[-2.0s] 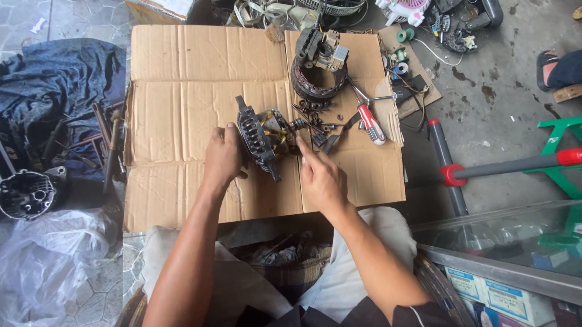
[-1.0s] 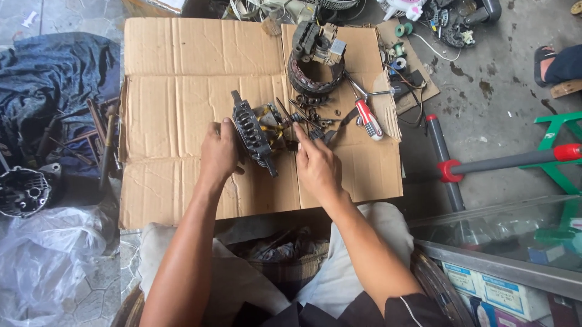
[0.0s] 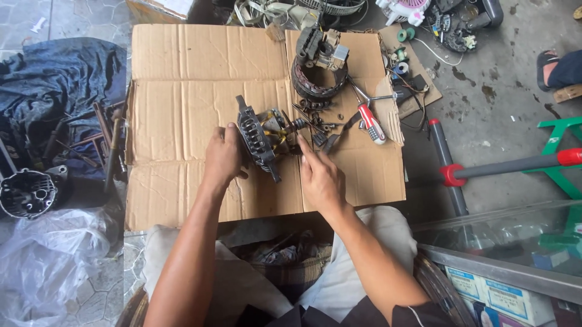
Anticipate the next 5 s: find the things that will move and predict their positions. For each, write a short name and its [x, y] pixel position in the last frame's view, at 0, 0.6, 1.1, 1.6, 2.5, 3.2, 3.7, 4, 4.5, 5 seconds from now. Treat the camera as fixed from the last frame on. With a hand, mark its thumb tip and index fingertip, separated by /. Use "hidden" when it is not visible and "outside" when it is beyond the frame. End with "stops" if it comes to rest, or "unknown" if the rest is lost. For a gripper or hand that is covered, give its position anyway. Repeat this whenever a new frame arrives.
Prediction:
left hand: [233, 122]/[235, 134] [234, 123]/[237, 135] [236, 136]/[218, 124] [227, 127]/[226, 129] [231, 128]/[234, 130] [236, 131]/[239, 134] stops
right hand: [305, 161]/[296, 136] [306, 164]/[295, 139] [316, 153]/[306, 133] [309, 156]/[298, 138] [304, 161]/[295, 141] [302, 154]/[294, 135] [305, 163]/[294, 144] [305, 163]/[294, 145] [303, 164]/[293, 144] [306, 156]/[297, 136]

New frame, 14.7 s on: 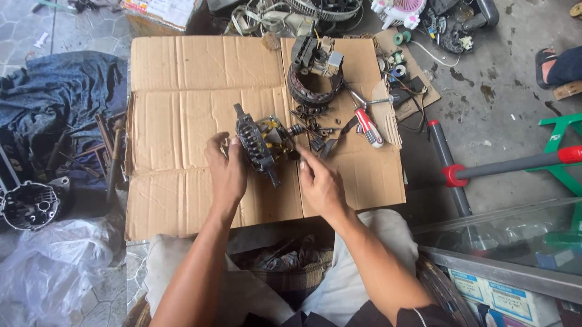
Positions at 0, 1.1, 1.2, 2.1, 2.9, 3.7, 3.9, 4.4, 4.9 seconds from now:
thin metal hand file: [295, 144] [295, 141] [296, 143] [295, 143] [293, 133] [295, 143] [295, 136] [295, 130] [293, 140]

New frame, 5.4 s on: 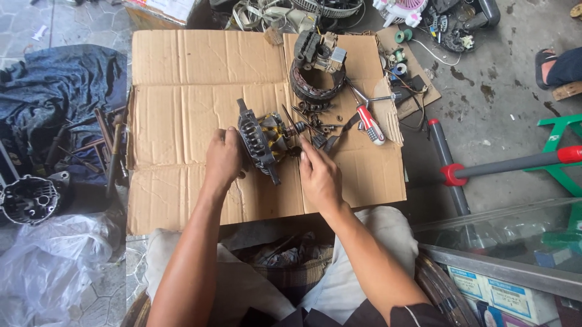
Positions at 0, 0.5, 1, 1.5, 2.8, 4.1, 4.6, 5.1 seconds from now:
left hand: [234, 127]/[237, 137] [234, 128]/[237, 138] [241, 140]/[226, 128] [232, 130]/[234, 132] [231, 131]/[235, 133] [235, 130]/[239, 137] stops

